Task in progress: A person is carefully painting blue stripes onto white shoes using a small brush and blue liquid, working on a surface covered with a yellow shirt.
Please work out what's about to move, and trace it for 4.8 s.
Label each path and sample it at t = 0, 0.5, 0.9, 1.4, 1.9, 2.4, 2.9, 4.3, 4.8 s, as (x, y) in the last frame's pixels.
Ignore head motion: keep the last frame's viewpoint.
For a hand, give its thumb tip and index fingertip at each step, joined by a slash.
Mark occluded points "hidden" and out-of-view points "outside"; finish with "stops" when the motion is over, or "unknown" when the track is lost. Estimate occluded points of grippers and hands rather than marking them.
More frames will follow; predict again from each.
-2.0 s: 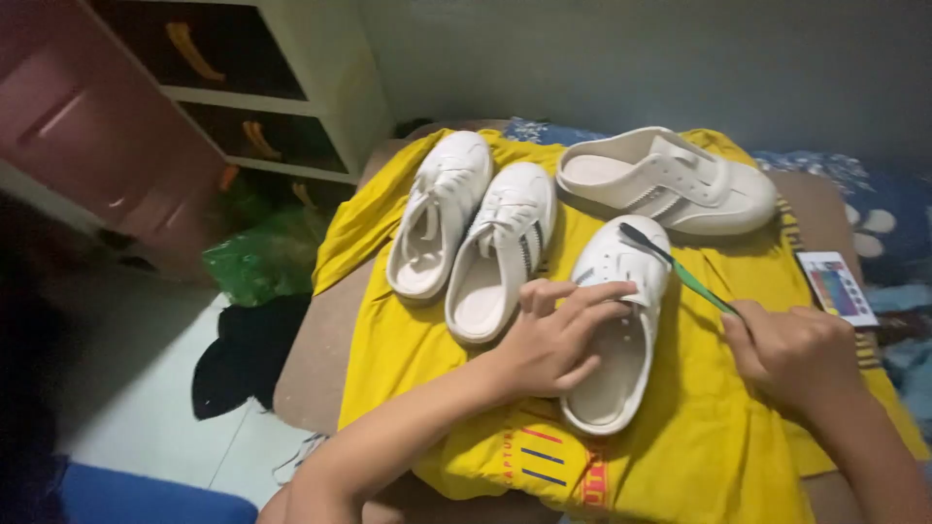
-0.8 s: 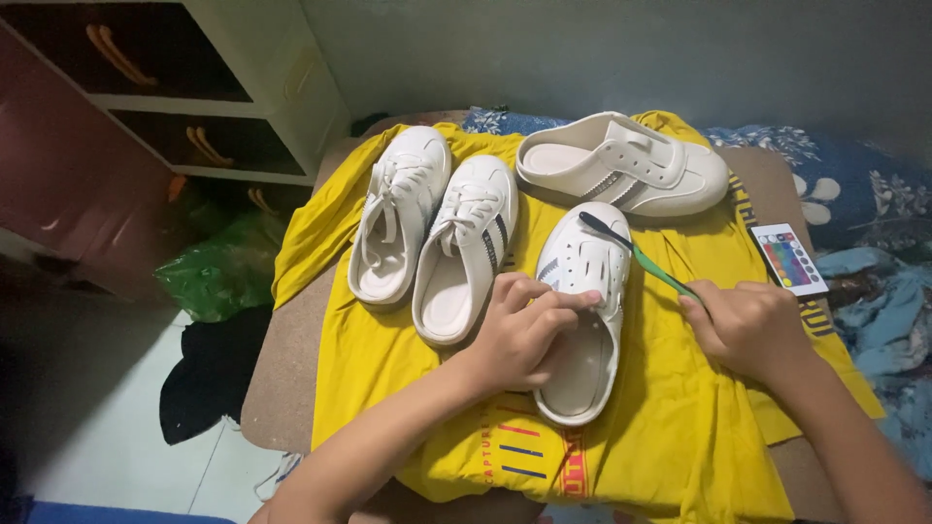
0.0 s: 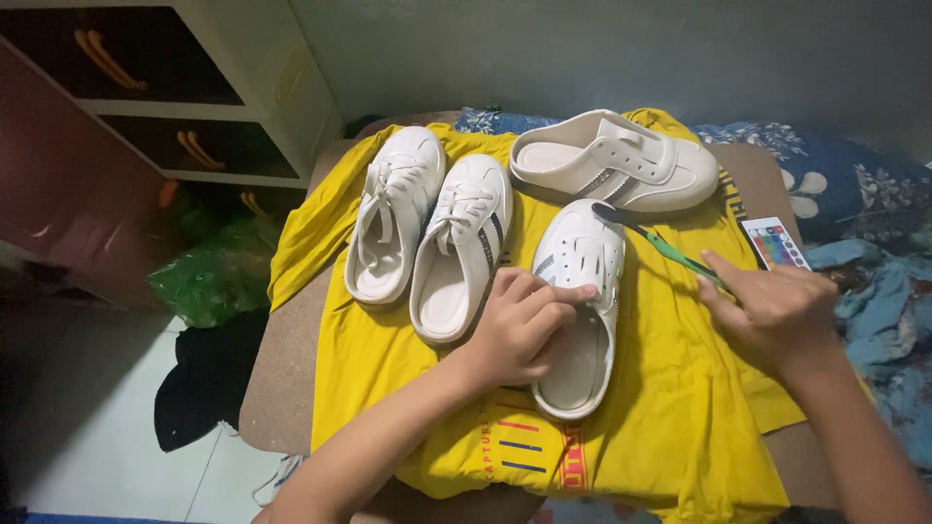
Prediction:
green and black toothbrush: (664, 247) (646, 254) (647, 247) (644, 252) (650, 254) (646, 251) (644, 254) (627, 284) (649, 255)
left hand: (562, 321)/(564, 321) (586, 324)/(576, 310) (565, 314)/(572, 291) (560, 328)/(570, 274) (559, 314)/(586, 282) (555, 327)/(593, 268) (560, 325)/(594, 281) (579, 314)/(596, 288) (566, 302)/(588, 283)
right hand: (703, 282)/(711, 255) (691, 290)/(693, 266) (689, 280)/(692, 260) (685, 287)/(686, 266) (687, 289)/(691, 264) (688, 284)/(691, 265) (684, 287)/(687, 269) (675, 311)/(675, 300) (699, 286)/(699, 268)

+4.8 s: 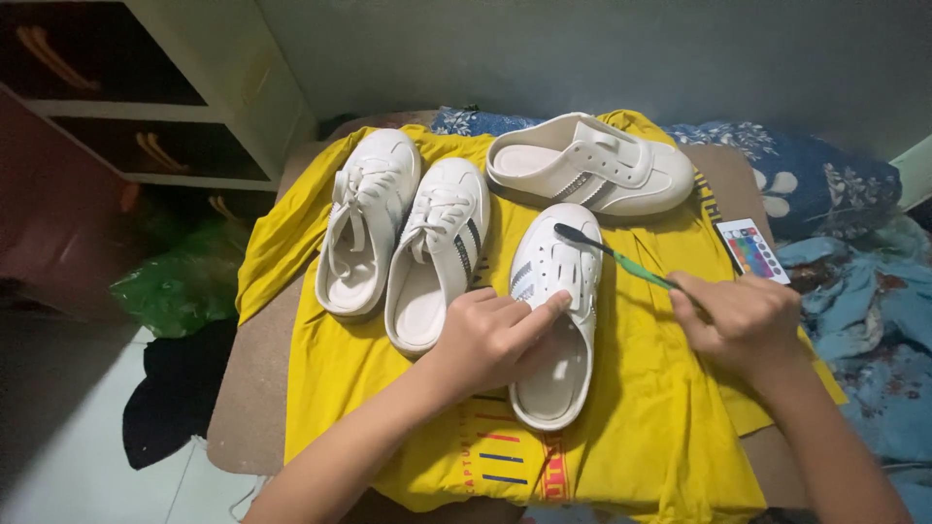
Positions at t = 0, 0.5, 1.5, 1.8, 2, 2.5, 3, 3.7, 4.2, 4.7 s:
green and black toothbrush: (626, 263) (647, 249) (663, 249) (659, 248) (683, 221) (707, 206) (690, 211) (705, 208) (688, 214) (718, 204)
left hand: (543, 316)/(565, 297) (540, 317)/(565, 296) (540, 319)/(565, 296) (539, 318)/(564, 296) (535, 320)/(565, 294) (533, 322)/(565, 296) (537, 324)/(566, 297) (540, 330)/(562, 299) stops
right hand: (676, 295)/(676, 276) (682, 284)/(687, 268) (697, 278)/(697, 263) (700, 278)/(699, 263) (714, 259)/(721, 240) (715, 255)/(726, 239) (700, 261)/(710, 243) (714, 256)/(728, 251) (704, 260)/(715, 255) (731, 252)/(749, 234)

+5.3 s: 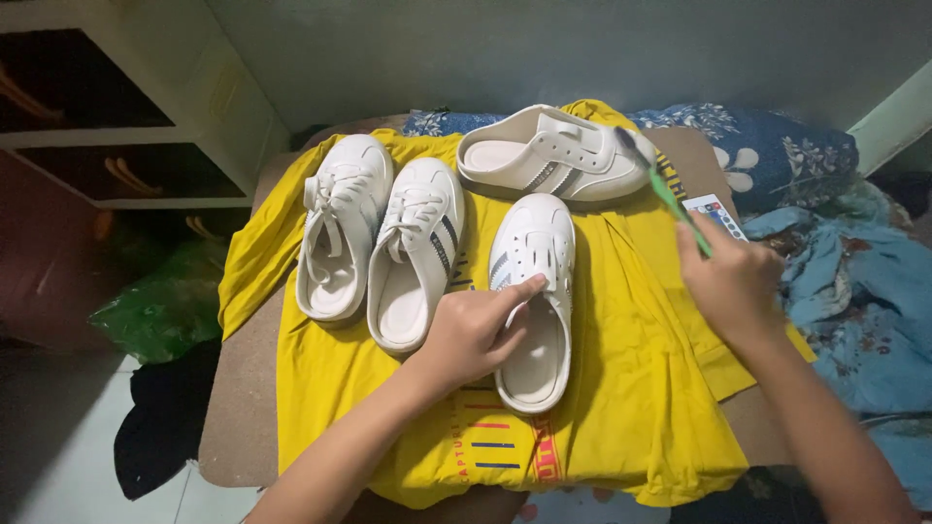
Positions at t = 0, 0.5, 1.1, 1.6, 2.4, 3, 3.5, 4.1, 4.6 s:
left hand: (518, 318)/(537, 284) (521, 315)/(538, 284) (517, 316)/(534, 279) (513, 319)/(533, 298) (507, 308)/(487, 313) (517, 314)/(505, 312) (517, 320)/(518, 300) (508, 322)/(541, 290) (522, 322)/(550, 284)
right hand: (682, 235)/(687, 216) (681, 232)/(691, 226) (677, 234)/(683, 228) (681, 233)/(693, 227) (682, 228)/(696, 221) (683, 227)/(694, 219) (687, 226)/(698, 219) (685, 232)/(694, 222) (697, 225)/(712, 231)

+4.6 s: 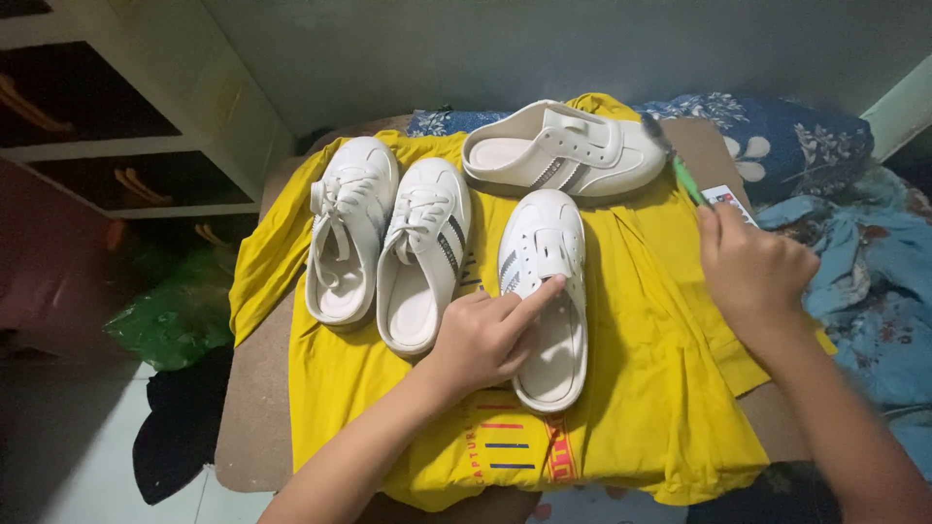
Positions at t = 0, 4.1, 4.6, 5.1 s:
green and black toothbrush: (683, 176) (642, 211) stops
right hand: (705, 218)/(720, 223) (654, 258)/(669, 249) (654, 257)/(676, 250) (658, 253)/(672, 234)

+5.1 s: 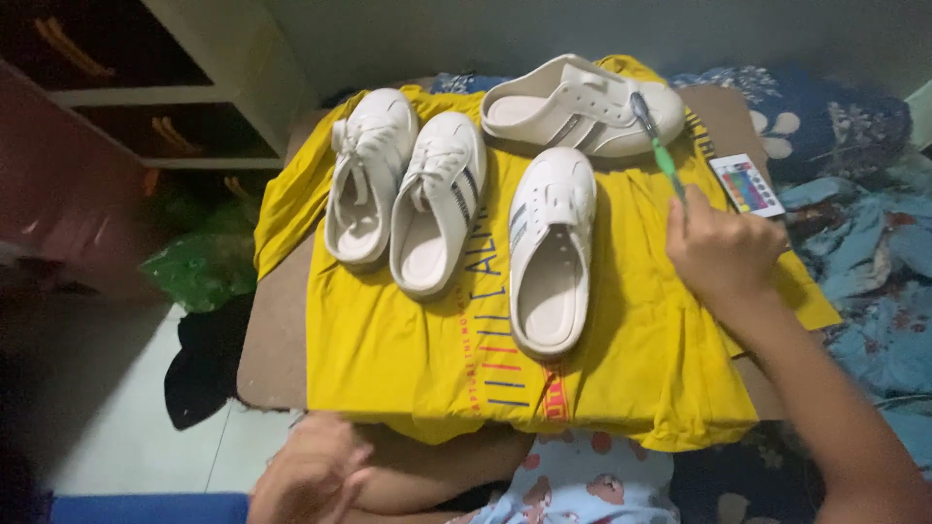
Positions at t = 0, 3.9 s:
green and black toothbrush: (663, 156) (607, 206)
left hand: (389, 471)/(372, 451) outside
right hand: (674, 205)/(690, 187) (644, 232)/(652, 221)

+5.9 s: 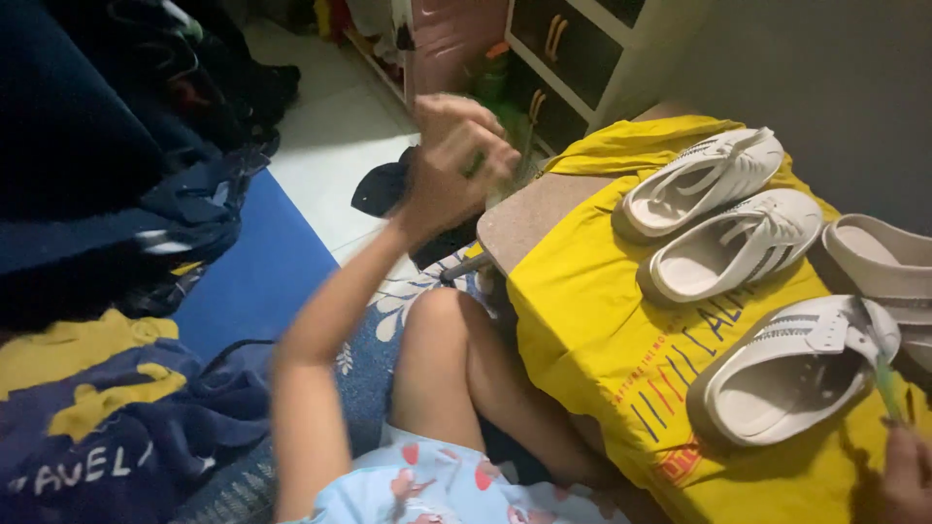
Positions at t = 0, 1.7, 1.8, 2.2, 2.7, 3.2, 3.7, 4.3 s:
green and black toothbrush: (888, 387) (860, 388) (868, 390) (883, 392) (873, 386) (828, 353) (847, 363) (868, 393)
clear plastic cup: hidden (243, 15) (248, 23) (615, 76) outside outside outside outside
left hand: (511, 148)/(498, 152) (289, 21)/(181, 0) (299, 28)/outside (640, 120)/(630, 32) outside outside outside outside
right hand: (897, 432)/(882, 416) (877, 441)/(866, 460) (888, 449)/(883, 469) (893, 445)/(897, 451) (868, 433)/(870, 447) (792, 458)/(788, 466) (813, 439)/(814, 466) (863, 438)/(877, 432)

